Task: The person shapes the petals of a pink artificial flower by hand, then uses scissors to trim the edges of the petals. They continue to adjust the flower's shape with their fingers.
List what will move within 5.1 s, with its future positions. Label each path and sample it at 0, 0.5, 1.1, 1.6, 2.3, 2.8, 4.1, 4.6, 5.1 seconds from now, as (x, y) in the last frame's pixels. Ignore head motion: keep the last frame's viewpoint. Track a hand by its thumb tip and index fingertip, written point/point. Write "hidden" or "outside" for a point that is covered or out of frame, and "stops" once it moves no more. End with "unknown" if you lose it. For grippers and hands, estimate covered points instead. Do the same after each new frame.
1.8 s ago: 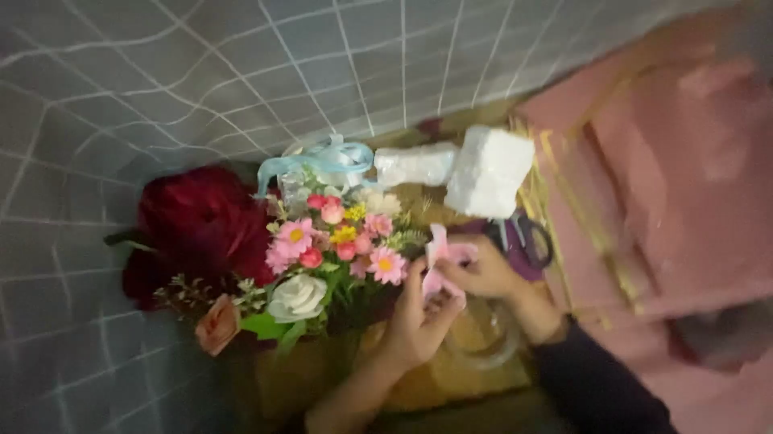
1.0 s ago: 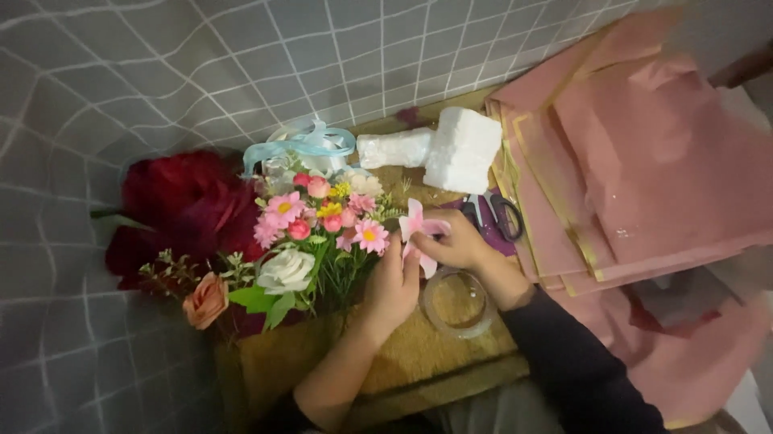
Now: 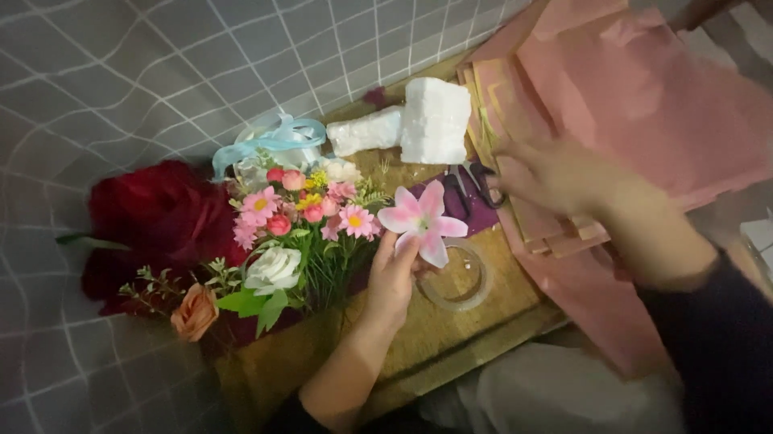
pink artificial lily flower: (424, 222) (410, 229) (405, 214) (428, 225) (425, 243) (421, 239) stops
left hand: (415, 239)/(406, 215) (405, 237)/(407, 226) (420, 235)/(396, 212) (428, 229)/(433, 233) (425, 238)/(436, 245) (423, 230)/(433, 242) (421, 221)/(430, 242) (424, 233)/(424, 232) (421, 235)/(423, 239)
right hand: (494, 185)/(495, 154) (403, 234)/(394, 220) (406, 206)/(402, 197) (435, 215)/(434, 218) (423, 202)/(421, 213) (420, 217)/(418, 222) (409, 215)/(410, 226) (406, 225)/(410, 229) (403, 218)/(404, 229)

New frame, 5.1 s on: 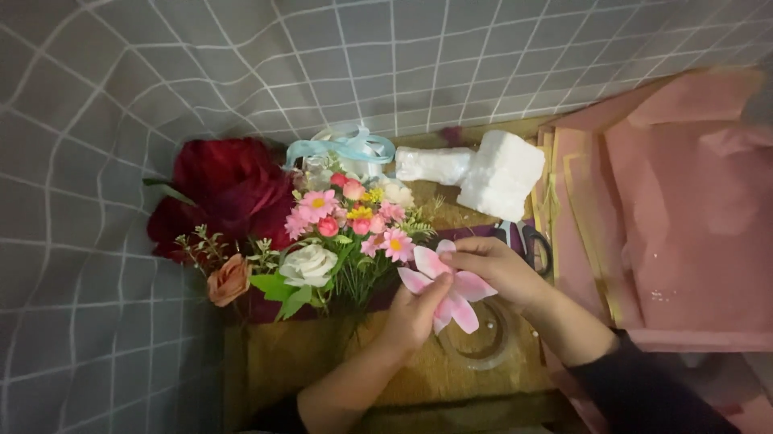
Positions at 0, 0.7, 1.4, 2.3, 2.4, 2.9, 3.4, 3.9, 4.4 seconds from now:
left hand: (452, 281)/(453, 286) (448, 293)/(446, 273) (443, 273)/(452, 272) (451, 290)/(458, 281) (450, 291)/(455, 283) (453, 287)/(456, 281) (454, 278)/(463, 305) (449, 277)/(456, 299) (440, 285)/(454, 299)
right hand: (441, 259)/(439, 270) (441, 239)/(448, 268) (442, 270)/(435, 268) (459, 249)/(463, 269) (460, 247)/(463, 267) (453, 251)/(458, 269) (459, 248)/(462, 265) (447, 264)/(447, 274) (437, 281)/(431, 266)

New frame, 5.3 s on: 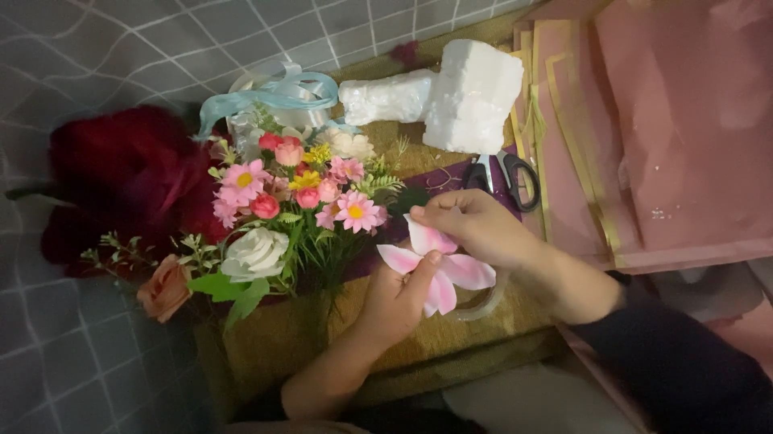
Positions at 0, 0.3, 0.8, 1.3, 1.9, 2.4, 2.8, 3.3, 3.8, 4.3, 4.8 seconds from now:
pink artificial lily flower: (434, 263) (427, 258) (441, 268) (437, 261) (445, 267) (441, 266) (437, 256) (441, 261) (423, 227) (413, 224) (403, 228)
left hand: (431, 262)/(444, 262) (426, 255)/(438, 251) (439, 261)/(449, 280) (430, 260)/(440, 272) (442, 261)/(452, 278) (443, 250)/(452, 275) (439, 250)/(450, 262) (445, 253)/(447, 252) (432, 232)/(434, 227) (415, 228)/(416, 216) (403, 225)/(403, 253)
right hand: (423, 212)/(429, 232) (414, 249)/(407, 245) (423, 210)/(423, 232) (419, 253)/(421, 249) (427, 209)/(422, 227) (426, 218)/(417, 226) (423, 233)/(408, 204) (434, 215)/(437, 180) (460, 182)/(454, 164) (440, 221)/(442, 202) (462, 280)/(473, 270)

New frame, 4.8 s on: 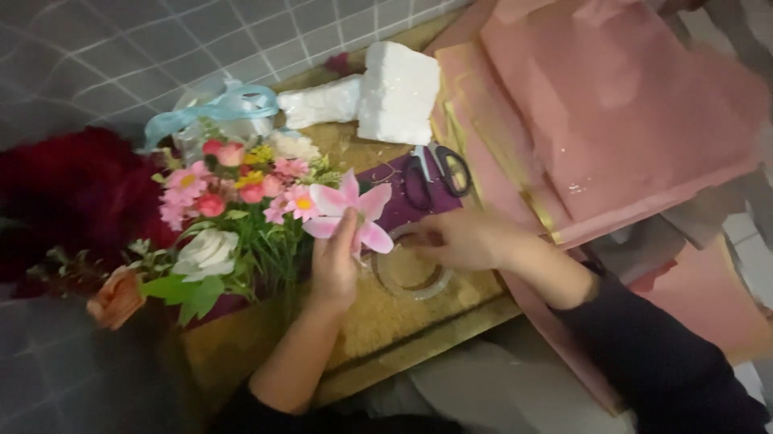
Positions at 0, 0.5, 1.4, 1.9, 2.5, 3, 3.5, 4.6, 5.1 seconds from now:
pink artificial lily flower: (350, 215) (368, 226) (365, 224) (367, 224) (374, 232) (381, 232) (380, 225) (395, 234) (411, 245)
left hand: (351, 212)/(353, 238) (364, 225)/(367, 259) (365, 229)/(361, 264) (369, 231)/(360, 264) (377, 234)/(369, 255) (378, 236)/(378, 266) (382, 226)/(375, 210) (401, 225)/(400, 242) (416, 237)/(417, 266)
right hand: (411, 256)/(423, 249) (472, 251)/(462, 182) (480, 219)/(482, 223) (472, 220)/(480, 232) (473, 239)/(482, 227) (443, 245)/(461, 241) (390, 166)/(391, 168) (439, 215)/(444, 230) (514, 308)/(491, 272)

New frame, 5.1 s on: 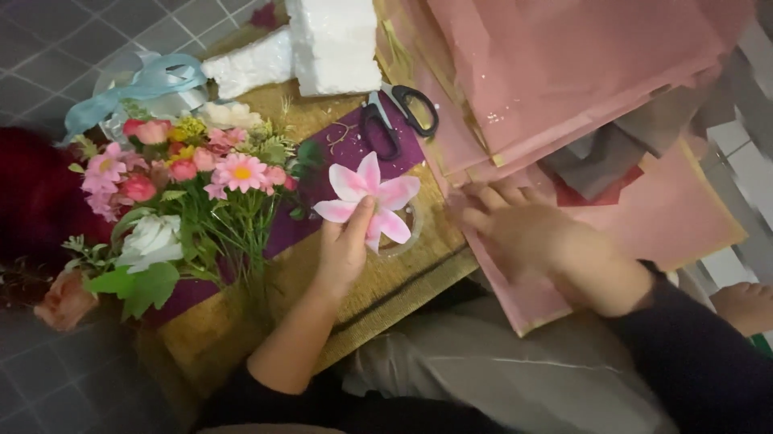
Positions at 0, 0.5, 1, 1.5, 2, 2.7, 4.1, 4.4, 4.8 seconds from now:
pink artificial lily flower: (368, 200) (365, 207) (350, 209) (310, 193) (304, 195) (305, 195) (363, 234) (326, 207) (338, 163)
left hand: (371, 191)/(378, 222) (364, 207)/(379, 232) (353, 195)/(363, 219) (317, 194)/(322, 201) (313, 187)/(323, 214) (306, 186)/(315, 185) (378, 234)/(381, 250) (368, 215)/(372, 233) (352, 164)/(355, 147)
right hand: (488, 249)/(462, 218) (481, 232)/(436, 208) (385, 202)/(379, 181) (303, 181)/(292, 155) (303, 188)/(286, 169) (303, 140)/(303, 127) (303, 150)/(308, 145) (305, 145)/(312, 141) (356, 119)/(328, 125)

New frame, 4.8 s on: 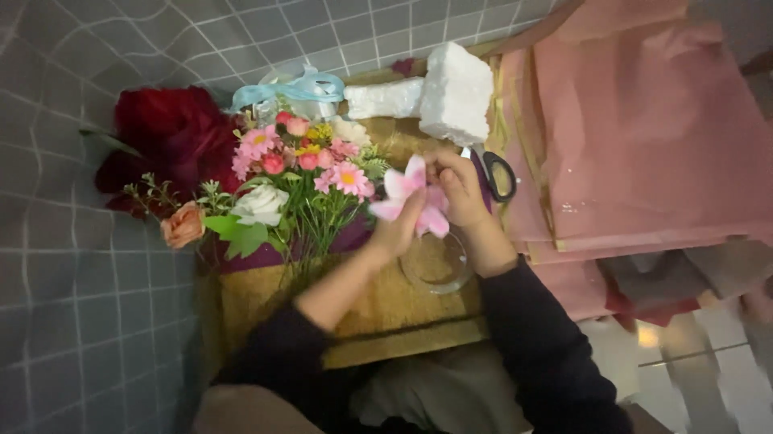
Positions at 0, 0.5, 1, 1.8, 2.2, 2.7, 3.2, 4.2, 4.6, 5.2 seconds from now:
pink artificial lily flower: (413, 198) (410, 187) (406, 188) (400, 194) (406, 200) (408, 200) (411, 198) (402, 229) (394, 216) (384, 229)
left hand: (422, 202)/(429, 190) (421, 189)/(431, 187) (429, 188)/(418, 198) (427, 208)/(421, 200) (426, 209)/(433, 200) (427, 202)/(436, 199) (419, 199)/(423, 192) (397, 229)/(411, 230) (393, 218)/(407, 214) (384, 224)/(388, 243)
right hand: (447, 169)/(419, 165) (418, 160)/(422, 168) (412, 161)/(416, 172) (410, 171)/(412, 181) (410, 167)/(415, 182) (415, 171)/(421, 183) (425, 163)/(428, 182) (404, 199)/(409, 215) (395, 199)/(392, 196) (382, 188)/(384, 200)

